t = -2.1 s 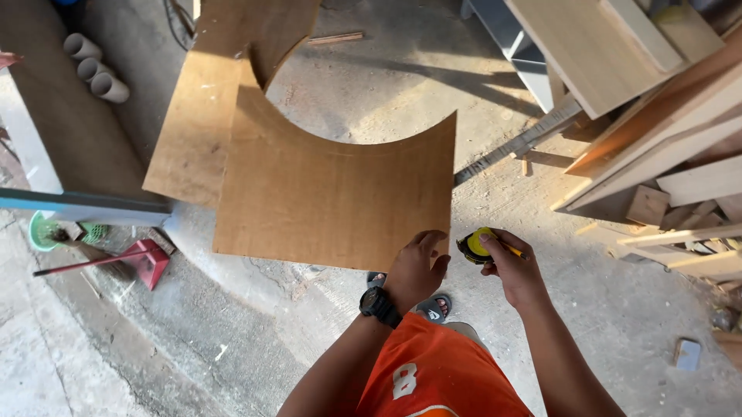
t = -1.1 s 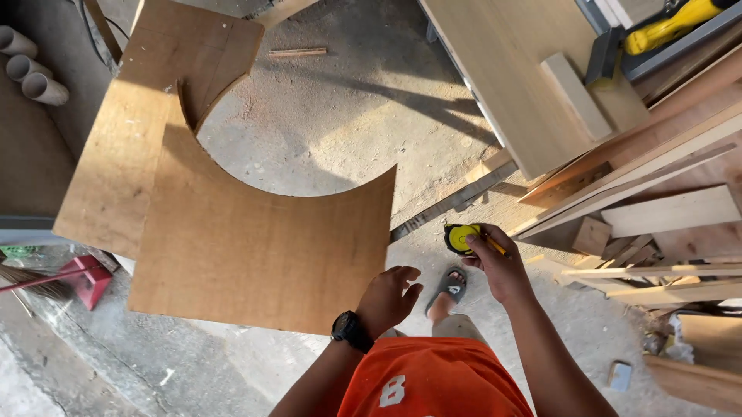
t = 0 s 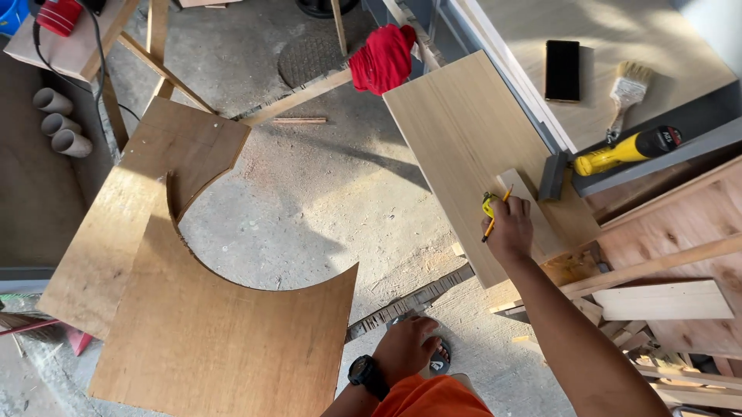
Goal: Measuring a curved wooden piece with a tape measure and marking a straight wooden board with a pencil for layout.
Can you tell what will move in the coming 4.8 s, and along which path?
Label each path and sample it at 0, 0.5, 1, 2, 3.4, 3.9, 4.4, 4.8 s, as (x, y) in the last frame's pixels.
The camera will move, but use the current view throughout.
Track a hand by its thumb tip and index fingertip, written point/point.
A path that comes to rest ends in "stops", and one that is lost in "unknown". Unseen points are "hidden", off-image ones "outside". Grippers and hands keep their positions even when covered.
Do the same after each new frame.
yellow tape measure: (489, 205) (503, 172) (582, 120) hidden hidden hidden hidden hidden
yellow pencil: (495, 218) (514, 189) (570, 136) outside outside outside outside outside
large wooden T-square with diagonal brace: (696, 395) (696, 395) (696, 395) (696, 395) (546, 303) (320, 374) (493, 355) (538, 338)
left hand: (437, 340)/(437, 327) (433, 324)/(432, 315) unknown
right hand: (491, 216)/(491, 204) (505, 180)/(513, 166) (571, 124)/(577, 123) outside outside outside outside outside

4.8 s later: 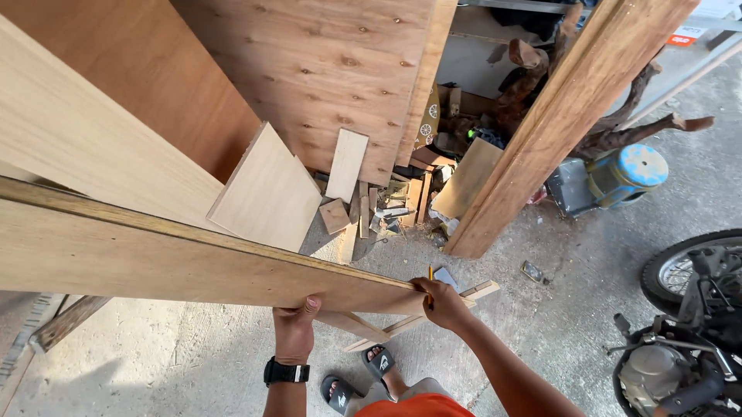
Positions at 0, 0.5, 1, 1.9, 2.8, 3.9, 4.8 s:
yellow pencil: (430, 286) (420, 297) (400, 305) (404, 303) (389, 304) (387, 298) (362, 287)
large wooden T-square with diagonal brace: (209, 266) (203, 287) (188, 302) (194, 299) (183, 316) (188, 305) (173, 334)
left hand: (317, 299)/(305, 276) (292, 312)/(287, 299) (260, 322)/(261, 307) (246, 320)/(245, 300) (230, 335)/(226, 312) (218, 322)/(223, 306) (178, 347)/(195, 319)
right hand: (429, 298)/(410, 284) (402, 310)/(398, 303) (382, 317)/(379, 308) (384, 315)/(381, 306) (371, 317)/(367, 311) (368, 308)/(368, 307) (347, 298)/(340, 291)

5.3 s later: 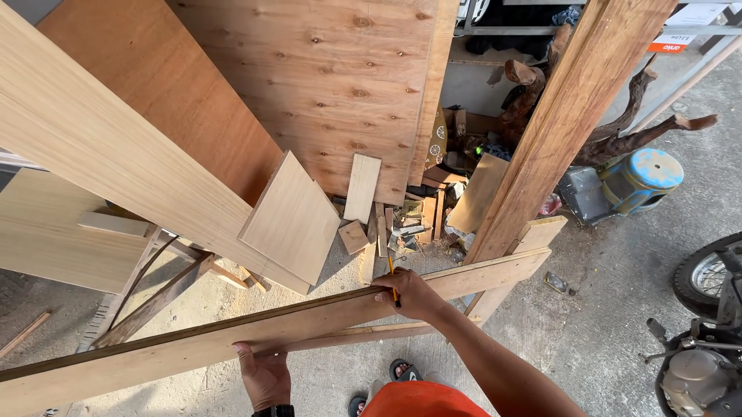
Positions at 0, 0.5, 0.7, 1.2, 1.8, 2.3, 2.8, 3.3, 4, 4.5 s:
yellow pencil: (393, 279) (406, 271) (411, 270) (418, 274) (415, 275) (404, 275) (334, 289) (214, 373) outside outside
large wooden T-square with diagonal brace: (220, 341) (238, 326) (244, 321) (249, 319) (249, 328) (236, 349) (172, 414) outside outside outside
left hand: (235, 344)/(249, 327) (252, 330)/(260, 313) (257, 327)/(266, 310) (262, 323)/(274, 310) (261, 331)/(272, 317) (256, 348)/(266, 333) (207, 405)/(216, 404) outside outside outside
right hand: (376, 295)/(372, 287) (388, 286)/(384, 278) (394, 285)/(389, 278) (401, 288)/(398, 284) (399, 290)/(396, 288) (387, 292)/(383, 283) (321, 309)/(316, 299) (202, 401)/(199, 389) outside outside

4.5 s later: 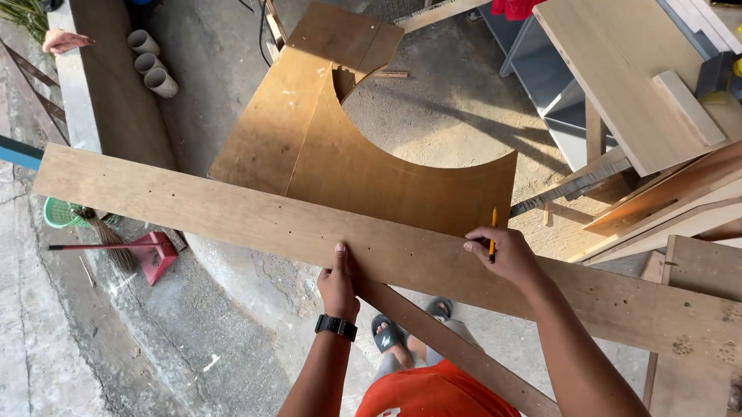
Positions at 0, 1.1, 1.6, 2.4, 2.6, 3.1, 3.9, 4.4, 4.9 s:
yellow pencil: (493, 233) (511, 240) (544, 289) hidden hidden hidden hidden hidden hidden
large wooden T-square with diagonal brace: (319, 234) (301, 168) (296, 167) (301, 178) (307, 190) (302, 186) (303, 186) (305, 185) (297, 195)
left hand: (342, 253)/(342, 260) (303, 172)/(311, 191) (306, 183)/(295, 213) (307, 203)/(283, 206) (309, 214)/(284, 216) (291, 201)/(283, 210) (288, 201)/(282, 208) (286, 206)/(277, 205) (284, 208)/(277, 212)
right hand: (471, 246)/(467, 241) (485, 229)/(496, 220) (517, 245)/(530, 269) (503, 278)/(495, 302) (507, 291)/(502, 316) (530, 292)/(525, 311) (523, 304)/(527, 307) (533, 298)/(519, 310) (515, 332)/(532, 321)

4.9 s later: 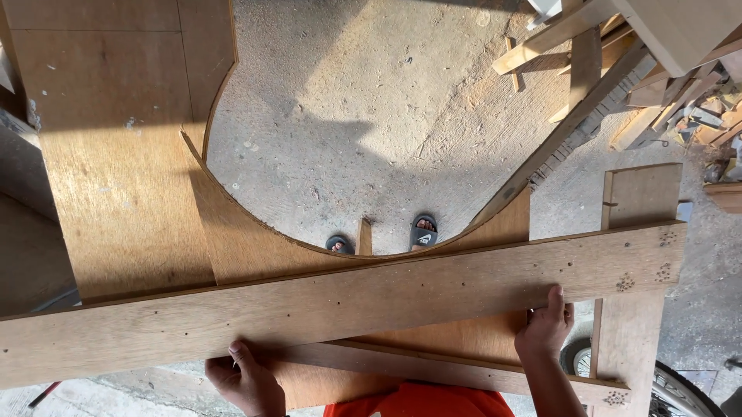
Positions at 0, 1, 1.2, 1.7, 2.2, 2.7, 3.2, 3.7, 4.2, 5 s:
yellow pencil: hidden (587, 309) (590, 310) (589, 312) (596, 309) (593, 312) (591, 312) (588, 312) (581, 315) (570, 320)
left hand: (234, 347)/(230, 352) (239, 345)/(226, 342) (240, 342)/(222, 338) (235, 342)/(223, 339) (236, 341)/(226, 339) (234, 342)/(226, 341) (235, 342)/(225, 339) (233, 342)/(228, 344) (233, 344)/(227, 345) (223, 340)/(217, 344)
right hand: (543, 308)/(558, 292) (574, 287)/(563, 316) (578, 288)/(560, 318) (572, 289)/(559, 299) (576, 291)/(570, 321) (552, 307)/(568, 299) (564, 297)/(565, 315) (574, 290)/(564, 322) (570, 289)/(558, 313) (545, 316)/(552, 297)

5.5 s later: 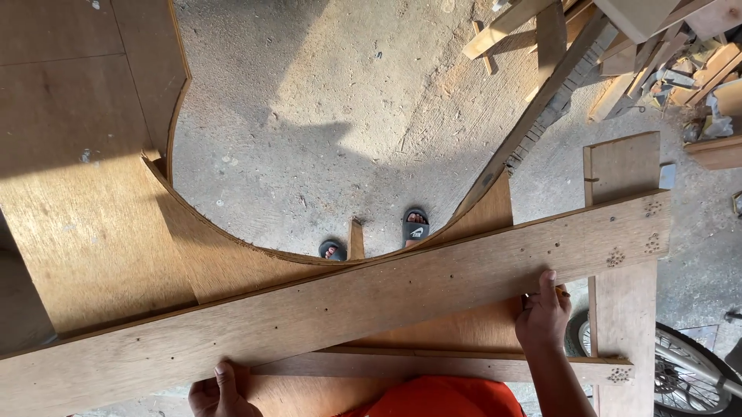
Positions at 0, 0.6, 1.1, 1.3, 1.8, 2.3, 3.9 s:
yellow pencil: (565, 293) (563, 294) (569, 290) (571, 288) (576, 288) (580, 287) (473, 241)
left hand: (220, 364)/(215, 371) (218, 365)/(216, 374) (220, 364)/(222, 379) (222, 367)/(221, 375) (226, 367)/(223, 369) (226, 366)/(219, 371) (389, 314)/(324, 285)
right hand: (552, 274)/(531, 308) (537, 299)/(552, 269) (545, 286)/(538, 291) (539, 304)/(555, 264) (569, 261)/(550, 288) (545, 298)/(558, 260) (483, 249)/(472, 248)

